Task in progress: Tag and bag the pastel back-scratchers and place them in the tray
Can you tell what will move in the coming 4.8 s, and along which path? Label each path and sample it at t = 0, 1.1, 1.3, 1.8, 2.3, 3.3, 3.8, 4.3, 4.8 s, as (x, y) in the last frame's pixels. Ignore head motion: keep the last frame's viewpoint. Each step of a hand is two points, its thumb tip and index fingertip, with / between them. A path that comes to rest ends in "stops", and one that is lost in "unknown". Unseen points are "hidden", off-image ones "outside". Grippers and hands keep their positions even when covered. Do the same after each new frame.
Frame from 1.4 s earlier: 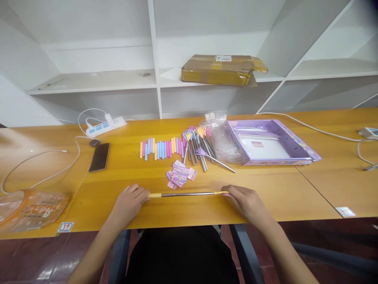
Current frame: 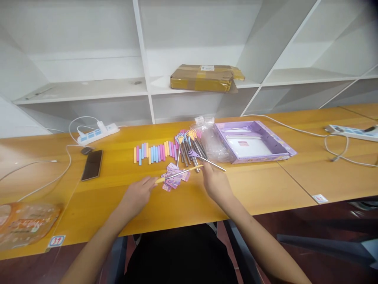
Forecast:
yellow telescopic back-scratcher: (180, 174) (159, 152) (161, 157) (167, 159) (194, 154) (174, 171) (165, 167) (158, 166) (155, 166)
clear plastic sleeve bag: hidden (215, 136) (203, 140) (180, 181) (131, 156) (124, 146) (125, 144) (126, 147) (125, 153)
left hand: (154, 185)/(158, 180) (159, 169)/(163, 169) (167, 173)/(170, 169) (169, 175)/(171, 180) (159, 167)/(162, 171) (149, 159)/(151, 161) (151, 160)/(150, 160) (160, 166)/(160, 165) (148, 157)/(151, 160)
right hand: (205, 170)/(201, 168) (219, 138)/(217, 136) (192, 154)/(186, 147) (179, 163)/(176, 159) (194, 148)/(190, 151) (175, 173)/(170, 169) (174, 173)/(170, 165) (172, 176)/(170, 179) (174, 176)/(173, 173)

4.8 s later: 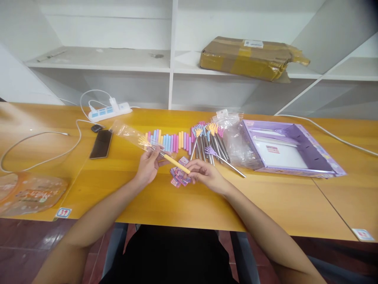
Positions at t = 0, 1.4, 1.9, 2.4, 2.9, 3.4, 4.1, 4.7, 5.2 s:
yellow telescopic back-scratcher: (167, 158) (165, 152) (162, 151) (166, 156) (180, 171) (178, 202) (177, 212) (177, 213) (180, 213)
clear plastic sleeve bag: (135, 138) (159, 144) (157, 144) (160, 147) (178, 161) (179, 209) (179, 212) stops
pink paper tag: hidden hidden hidden hidden hidden hidden (194, 173) (179, 184) (184, 163)
left hand: (160, 147)/(162, 150) (182, 170)/(182, 171) (186, 178)/(183, 179) (186, 181)/(185, 180) (187, 197)/(188, 194) (174, 160)/(173, 156) (178, 167)/(178, 164) (177, 163)/(177, 164) (180, 167)/(182, 161)
right hand: (188, 174)/(186, 169) (186, 177)/(183, 178) (183, 174)/(185, 170) (185, 175)/(188, 183) (190, 175)/(188, 179) (176, 204)/(180, 204) (190, 170)/(196, 170) (185, 183)/(183, 183) (191, 162)/(189, 161)

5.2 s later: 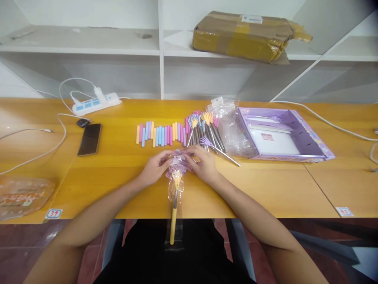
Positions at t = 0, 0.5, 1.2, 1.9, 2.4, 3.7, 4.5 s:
right hand: (185, 155)/(182, 154) (183, 155)/(180, 151) (183, 159)/(177, 150) (181, 164)/(177, 160) (179, 167)/(173, 159) (185, 169)/(173, 170) (189, 167)/(183, 172)

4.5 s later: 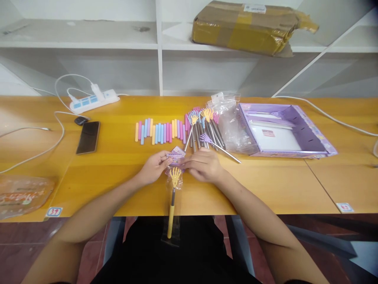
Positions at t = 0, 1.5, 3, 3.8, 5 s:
yellow telescopic back-scratcher: (172, 204) (263, 125) (254, 129) stops
clear plastic sleeve bag: (172, 201) (263, 123) (254, 131) stops
pink paper tag: (176, 157) (267, 96) hidden hidden hidden
yellow telescopic back-scratcher: (191, 133) (191, 133) (191, 133) (190, 133) (206, 141)
yellow handle grip: (136, 132) (136, 132) (136, 132) (138, 134) (169, 149)
left hand: (174, 160)/(175, 157) (167, 161)/(171, 161) (136, 136)/(135, 132) (136, 141)/(134, 143) (163, 152)/(168, 149)
right hand: (188, 165)/(183, 169) (262, 127)/(262, 122) (208, 140)/(213, 141) (191, 142)/(186, 141) (198, 145)/(188, 142)

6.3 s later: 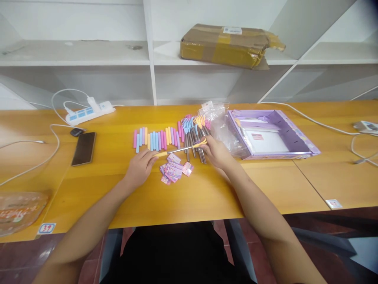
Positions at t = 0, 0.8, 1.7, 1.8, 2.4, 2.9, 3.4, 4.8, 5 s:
yellow telescopic back-scratcher: (186, 148) (166, 154) (179, 172) (180, 172) (188, 183) (192, 184) (172, 187) (193, 186) (192, 184)
yellow handle grip: (159, 155) (149, 155) hidden hidden (107, 188) (143, 195) (160, 191) (113, 188) (112, 189)
left hand: (156, 157)/(159, 155) (153, 155)/(154, 158) (117, 181)/(113, 182) unknown
right hand: (200, 145)/(198, 143) (181, 158)/(182, 149) (252, 167)/(241, 167) (264, 169)/(252, 169) (269, 179)/(264, 174) (245, 180)/(241, 176) (193, 184)/(190, 178) (276, 184)/(269, 176) (277, 183)/(271, 174)

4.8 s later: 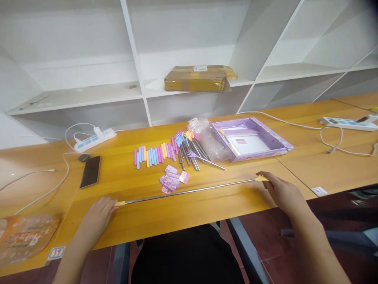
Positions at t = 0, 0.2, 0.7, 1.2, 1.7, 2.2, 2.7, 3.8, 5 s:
yellow telescopic back-scratcher: (191, 192) (190, 190) (175, 186) (164, 194) (168, 200) (163, 185) (187, 196) (173, 177) (155, 157)
yellow handle grip: (119, 204) (118, 204) (141, 195) (153, 196) (157, 201) (122, 192) (113, 211) (162, 180) (149, 166)
left hand: (117, 207)/(117, 206) (118, 207)/(118, 205) (139, 198)/(141, 193) (153, 197)/(155, 195) (158, 201)/(154, 206) (124, 192)/(116, 199) (119, 212)/(110, 217) (165, 181)/(163, 180) (152, 165)/(152, 160)
right hand: (263, 179)/(257, 173) (264, 179)/(258, 172) (217, 182)/(210, 176) (181, 193)/(179, 188) (181, 199)/(184, 199) (212, 178)/(202, 176) (260, 185)/(254, 180) (195, 174)/(193, 174) (213, 140)/(217, 137)

